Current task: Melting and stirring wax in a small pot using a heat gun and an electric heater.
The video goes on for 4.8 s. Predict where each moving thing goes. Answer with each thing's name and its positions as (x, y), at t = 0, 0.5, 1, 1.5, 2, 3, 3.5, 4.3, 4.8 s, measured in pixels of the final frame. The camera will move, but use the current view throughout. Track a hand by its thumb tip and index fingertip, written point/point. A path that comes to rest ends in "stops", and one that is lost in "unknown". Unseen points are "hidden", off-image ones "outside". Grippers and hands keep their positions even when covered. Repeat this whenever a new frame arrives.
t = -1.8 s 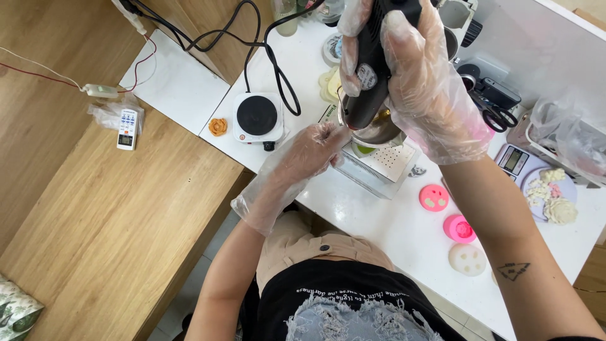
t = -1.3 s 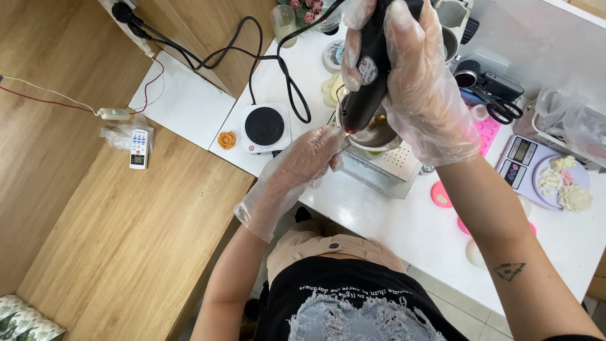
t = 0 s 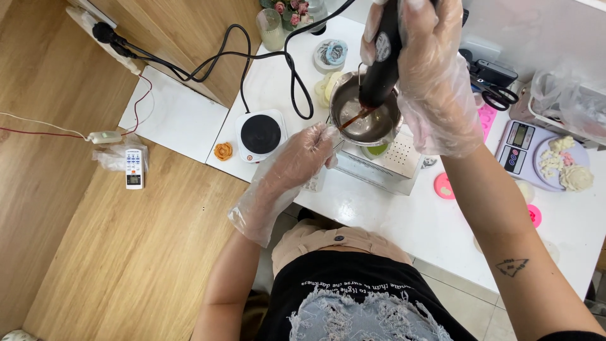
black heat gun: (386, 51) (387, 54) (402, 34) (388, 20) (372, 18) (362, 17) (368, 11) (368, 11) (360, 15)
small steel melting pot: (366, 111) (365, 110) (367, 122) (370, 123) (370, 117) stops
gold stirring spoon: (355, 117) (353, 118) (363, 128) (365, 129) (366, 123) stops
left hand: (333, 131)/(335, 143) (332, 131)/(332, 139) (334, 144)/(338, 151) (340, 154)/(335, 151) (342, 153)/(336, 147) stops
right hand: outside/(387, 11) outside/(390, 15) outside outside outside outside outside outside outside

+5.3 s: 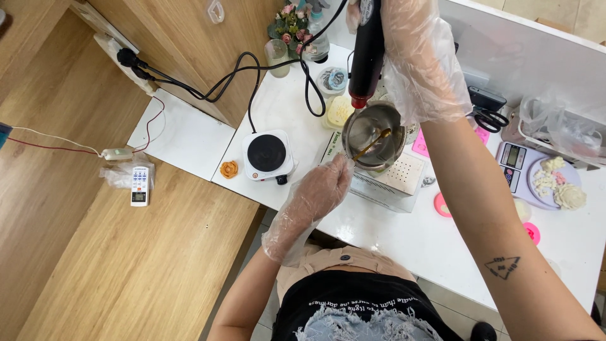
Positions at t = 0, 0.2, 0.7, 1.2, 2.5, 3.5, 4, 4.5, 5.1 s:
black heat gun: (368, 45) (363, 48) (364, 41) (391, 22) (386, 57) (315, 115) (329, 114) (402, 84) (411, 87)
small steel melting pot: (374, 136) (374, 137) (372, 140) (380, 144) (385, 149) (384, 164) (385, 166) (389, 154) (389, 153)
gold stirring spoon: (372, 143) (372, 144) (371, 148) (379, 152) (385, 158) (376, 166) (378, 166) (388, 162) (388, 160)
left hand: (348, 168)/(341, 164) (348, 168)/(341, 168) (345, 172)/(338, 171) (352, 174)/(346, 173) (360, 177)/(351, 172) (360, 173)/(351, 172) (358, 175)/(351, 169) (358, 175)/(354, 177) (357, 175)/(349, 182)
right hand: outside/(360, 19) outside/(359, 13) outside outside outside/(362, 20) (282, 117)/(269, 95) (299, 109)/(288, 98) (413, 37)/(379, 67) (444, 24)/(401, 58)

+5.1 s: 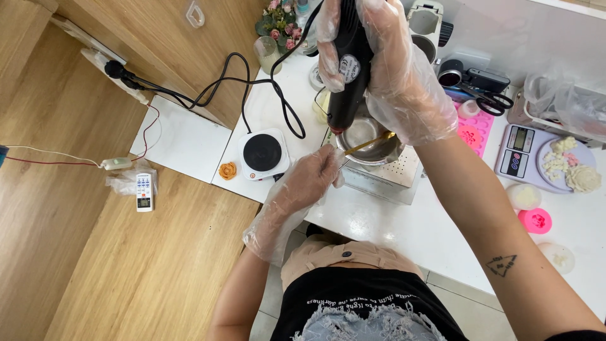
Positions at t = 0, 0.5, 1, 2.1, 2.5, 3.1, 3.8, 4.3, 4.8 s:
black heat gun: (350, 64) (349, 69) (386, 62) (406, 76) (406, 87) (408, 87) (409, 88) stops
small steel melting pot: (368, 135) (367, 134) (364, 130) (365, 142) (369, 139) (369, 128) (355, 125) (359, 122) (359, 120)
gold stirring spoon: (368, 143) (365, 142) (362, 143) (365, 154) (367, 152) (365, 144) (342, 153) (349, 152) (352, 148)
left hand: (337, 160)/(332, 168) (335, 155)/(335, 160) (336, 155)/(334, 162) (339, 165)/(338, 174) (339, 164)/(339, 169) (336, 172)/(333, 167) (330, 175)/(324, 172) (336, 170)/(333, 170) (341, 168)/(335, 170)
right hand: outside/(341, 35) (364, 1)/(340, 48) outside/(383, 34) (440, 47)/(412, 61) (441, 63)/(408, 65) (479, 50)/(418, 64) (486, 49)/(424, 61) (479, 52)/(423, 64) (490, 46)/(428, 63)

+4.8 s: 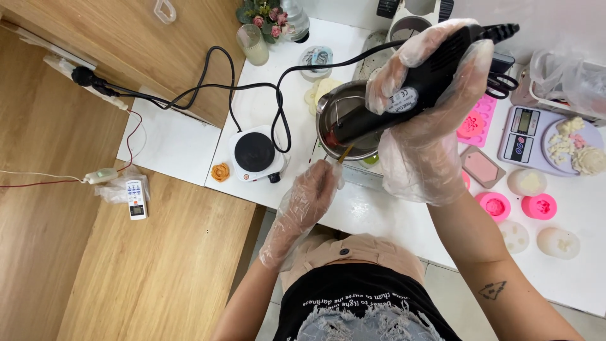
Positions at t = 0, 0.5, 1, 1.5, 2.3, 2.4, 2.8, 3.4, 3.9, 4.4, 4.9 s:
black heat gun: (409, 93) (408, 96) (409, 95) (435, 90) (421, 114) (418, 115) (440, 99) (426, 74) (427, 101) (434, 101) (408, 100)
small steel melting pot: (352, 121) (354, 120) (359, 123) (362, 122) (368, 130) (368, 130) (366, 129) (360, 127) (369, 128) (367, 126) (356, 133)
gold stirring spoon: (346, 152) (344, 158) (347, 161) (348, 150) (353, 140) (353, 140) (355, 129) (350, 123) (361, 124) (358, 120) (344, 126)
left hand: (335, 173)/(329, 175) (339, 174)/(333, 175) (344, 175)/(337, 175) (339, 169)/(336, 173) (335, 167)/(335, 169) (334, 165)/(335, 169) (330, 161)/(326, 161) (327, 159)/(320, 154) (337, 152)/(329, 147) (328, 146)/(321, 139) (317, 154)/(314, 153)
right hand: (494, 49)/(425, 66) (488, 39)/(420, 67) (476, 34)/(416, 65) (514, 44)/(449, 71) (489, 71)/(425, 86) (485, 76)/(422, 90) (514, 56)/(450, 75) (483, 38)/(441, 38) (459, 92)/(432, 79) (475, 80)/(443, 73) (448, 76)/(417, 72)

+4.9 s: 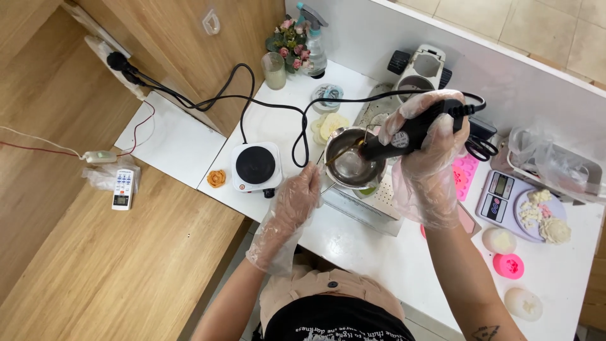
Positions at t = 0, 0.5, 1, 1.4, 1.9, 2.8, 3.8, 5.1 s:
black heat gun: (413, 131) (300, 121) (272, 94) (277, 118) (288, 121) (298, 104) (281, 95) (454, 93)
small steel melting pot: (355, 158) (273, 162) (254, 170) (252, 172) (256, 163) (263, 169) (267, 177) (368, 156)
gold stirring spoon: (346, 151) (263, 160) (244, 168) (246, 175) (251, 168) (258, 178) (258, 180) (352, 158)
left hand: (317, 172)/(314, 171) (253, 185)/(250, 188) (234, 194)/(235, 200) (230, 192)/(235, 203) (246, 177)/(238, 194) (247, 188)/(256, 198) (248, 201)/(248, 205) (338, 187)/(337, 184)
right hand: (449, 116)/(422, 110) (320, 95)/(313, 95) (283, 58)/(284, 71) (275, 96)/(285, 100) (291, 99)/(295, 102) (312, 83)/(310, 85) (301, 66)/(290, 76) (514, 62)/(457, 76)

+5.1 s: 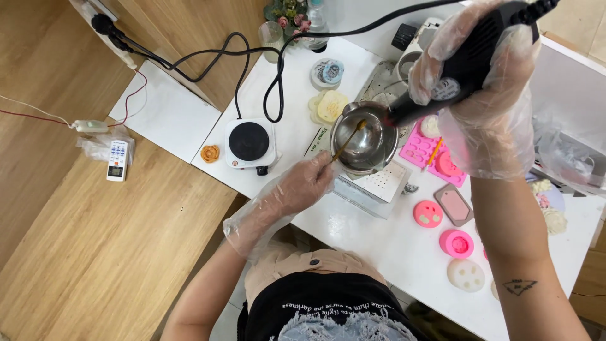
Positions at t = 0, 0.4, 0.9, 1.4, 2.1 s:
black heat gun: (459, 72) (527, 97) (462, 85) (336, 58) (258, 88)
small steel melting pot: (365, 138) (374, 136) (271, 163) (250, 140) (232, 138)
gold stirring spoon: (348, 140) (358, 139) (262, 168) (245, 149) (228, 149)
left hand: (332, 169)/(332, 166) (340, 165)/(341, 162) (256, 191)/(259, 194) (251, 165)/(253, 173) (201, 146)/(191, 144)
right hand: (528, 38)/(464, 54) (527, 68)/(499, 86) (459, 38)/(446, 69) (393, 22)/(352, 30) (295, 49)/(273, 58)

